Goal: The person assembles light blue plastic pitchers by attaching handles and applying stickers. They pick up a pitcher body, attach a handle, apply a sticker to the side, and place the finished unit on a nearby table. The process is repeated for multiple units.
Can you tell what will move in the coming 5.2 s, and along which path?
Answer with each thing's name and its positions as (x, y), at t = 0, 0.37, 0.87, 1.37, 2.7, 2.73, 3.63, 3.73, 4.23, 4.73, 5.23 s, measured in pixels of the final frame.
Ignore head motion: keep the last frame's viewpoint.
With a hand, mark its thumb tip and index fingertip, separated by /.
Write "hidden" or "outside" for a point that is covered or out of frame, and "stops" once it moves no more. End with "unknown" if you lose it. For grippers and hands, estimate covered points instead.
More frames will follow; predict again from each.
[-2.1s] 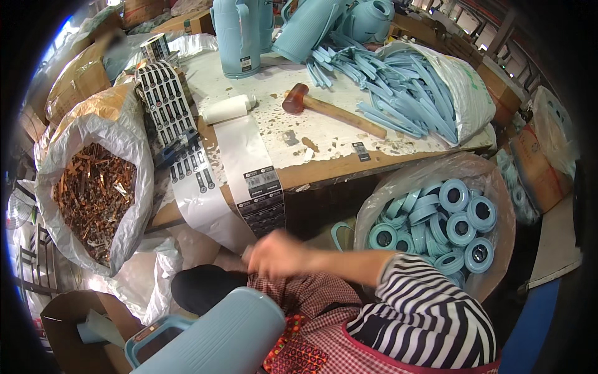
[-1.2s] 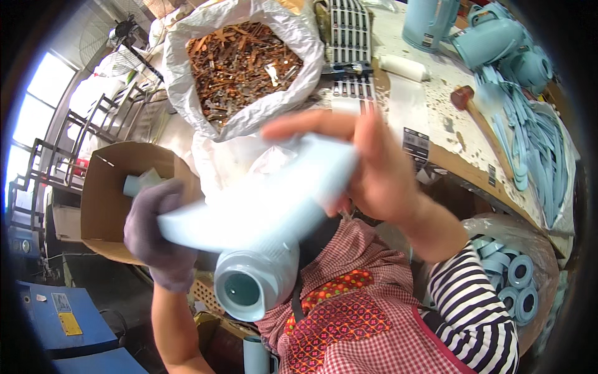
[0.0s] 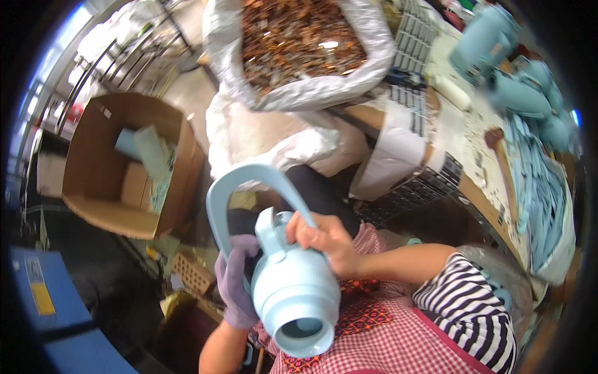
light blue plastic pitcher: (293, 290) (255, 248) (429, 105) (470, 68) (480, 45) stops
light blue plastic pitcher: (229, 341) (229, 341) (229, 341) (234, 352) (100, 209) (96, 209) (257, 297) (264, 291) (260, 294) (297, 287) (285, 246)
curved blue carrying handle: (248, 174) (283, 303) hidden hidden hidden hidden hidden hidden hidden hidden hidden
left hand: (259, 260)/(255, 250) (186, 218)/(181, 192) (186, 339)/(185, 337) (244, 338)/(239, 331) (74, 241)/(74, 240) (74, 229)/(72, 230) (294, 341)/(261, 326) (304, 340)/(272, 319) outside/(112, 288) (293, 322)/(280, 297) (294, 297)/(264, 277)
right hand: (308, 230)/(306, 249) (292, 190)/(276, 183) unknown

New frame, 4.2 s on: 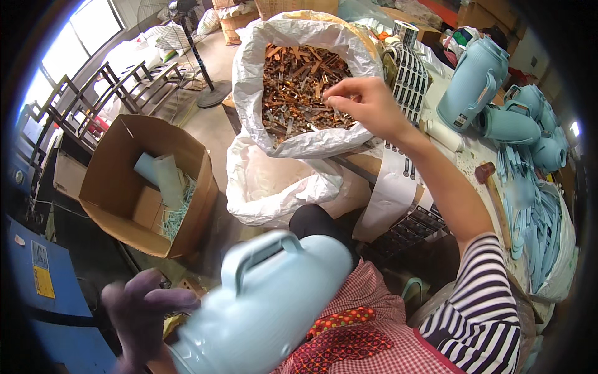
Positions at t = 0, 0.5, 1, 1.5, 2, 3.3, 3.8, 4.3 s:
light blue plastic pitcher: (266, 304) (294, 308) (280, 273) (275, 279) (278, 277) (293, 300) (289, 298) (345, 277)
small copper-colored strip: hidden hidden (287, 288) (283, 311) (283, 312) (287, 266) (277, 268) (341, 247)
left hand: (127, 362)/(139, 277) (291, 340)/(282, 317) (295, 318)/(270, 295) (298, 326)/(262, 301) (298, 327)/(261, 301) (271, 268)/(276, 262) (266, 265)/(274, 256) (271, 280)/(280, 249)
right hand: (329, 101)/(325, 97) (335, 105)/(337, 105) (302, 287)/(292, 280) (310, 309)/(287, 307) (306, 309)/(292, 307) (287, 268)/(285, 264) (291, 266)/(292, 261) (351, 249)/(351, 249)

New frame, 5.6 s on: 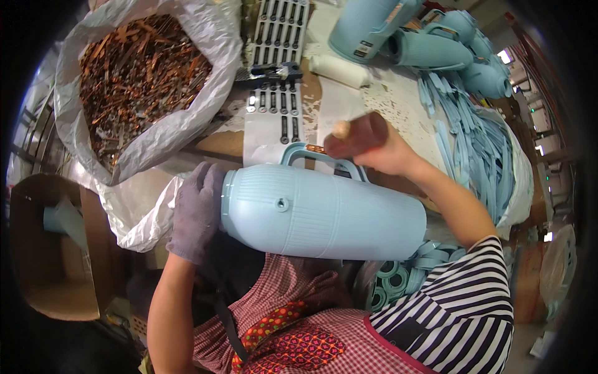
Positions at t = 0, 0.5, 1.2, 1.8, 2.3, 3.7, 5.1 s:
light blue plastic pitcher: (320, 213) (205, 285) (198, 300) (176, 302) (173, 300) (195, 296) (156, 316)
wooden-handled mallet: (353, 137) (390, 111) (421, 119) stops
narrow black sticker: hidden hidden (297, 128) (164, 310) (169, 299) hidden hidden
left hand: (215, 174)/(218, 177) (91, 231)/(99, 240) (127, 237)/(125, 252) (138, 289)/(127, 274) (161, 302)/(126, 274) (115, 240)/(128, 237) (91, 279)/(103, 262)
right hand: (354, 162)/(338, 137) (385, 104)/(382, 82) (292, 117)/(298, 111) (171, 305)/(173, 299) (173, 296)/(176, 291) (351, 158)/(356, 154) (355, 256)/(356, 255)

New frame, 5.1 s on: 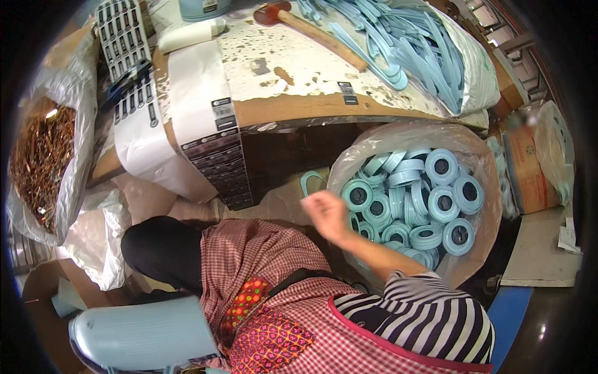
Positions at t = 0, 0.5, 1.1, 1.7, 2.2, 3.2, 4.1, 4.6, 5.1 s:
light blue plastic pitcher: (145, 335) (142, 291) (171, 277) (137, 302) (132, 312) (157, 325) (124, 347) (139, 356) (151, 348)
curved blue carrying handle: hidden hidden hidden hidden hidden hidden (378, 37) (346, 32) hidden
blue threaded base ring: hidden hidden (182, 231) (147, 217) (147, 206) (209, 261) hidden hidden hidden
small copper-colored strip: hidden hidden (157, 348) (169, 362) outside hidden hidden hidden hidden
black barcode label: hidden (164, 293) (210, 268) hidden hidden hidden hidden hidden hidden
left hand: (84, 323)/(87, 305) (93, 337)/(91, 319) (122, 343)/(120, 321) (123, 367)/(112, 353) outside outside outside/(89, 368) (94, 364)/(82, 347) (91, 359)/(95, 350)
right hand: (303, 205)/(305, 203) (349, 238)/(340, 221) (204, 292)/(188, 230) (157, 224)/(147, 215) (156, 212)/(146, 198) (185, 203)/(192, 214) (367, 9)/(366, 11) outside (96, 321)/(107, 307)

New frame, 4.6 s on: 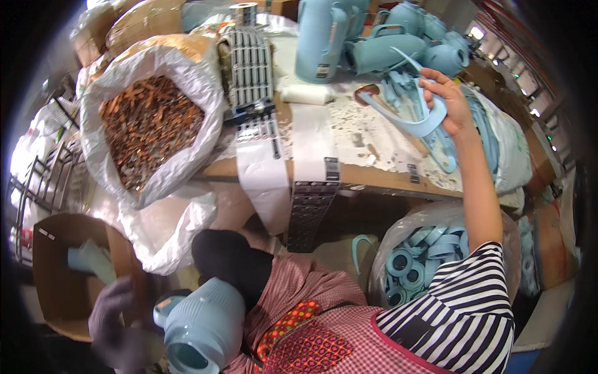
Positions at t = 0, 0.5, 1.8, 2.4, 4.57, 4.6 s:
light blue plastic pitcher: (204, 327) (205, 328) (176, 311) (317, 20) (303, 24) (303, 24)
curved blue carrying handle: (422, 127) (86, 249) (212, 348) hidden hidden hidden
black barcode label: hidden hidden hidden (320, 68) (271, 68) (271, 68)
left hand: (145, 318)/(132, 299) (130, 314)/(135, 309) (112, 276)/(112, 267) (162, 277)/(163, 271) (162, 295)/(162, 293) (160, 295)/(160, 292)
right hand: (426, 80)/(419, 70) (169, 284)/(184, 278) (201, 286)/(196, 274) (327, 19)/(333, 29) outside outside

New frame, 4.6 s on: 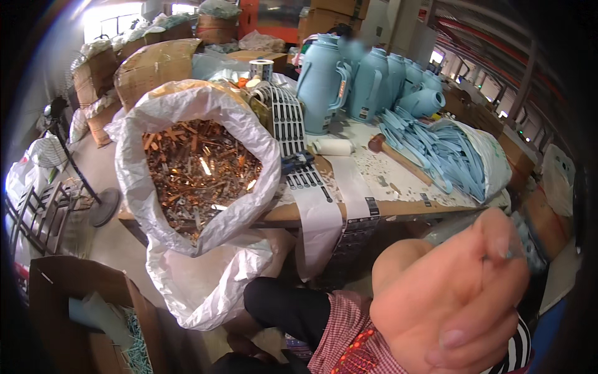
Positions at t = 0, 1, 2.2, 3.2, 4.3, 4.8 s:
light blue plastic pitcher: hidden outside outside (293, 365) (310, 351) (307, 358)
left hand: (191, 355)/(188, 352) outside outside (351, 369)/(323, 356) outside outside
right hand: outside/(447, 344) (275, 351)/(271, 356) (199, 312)/(185, 301) (349, 351)/(340, 340) (217, 189)/(212, 187) (203, 204)/(209, 197)

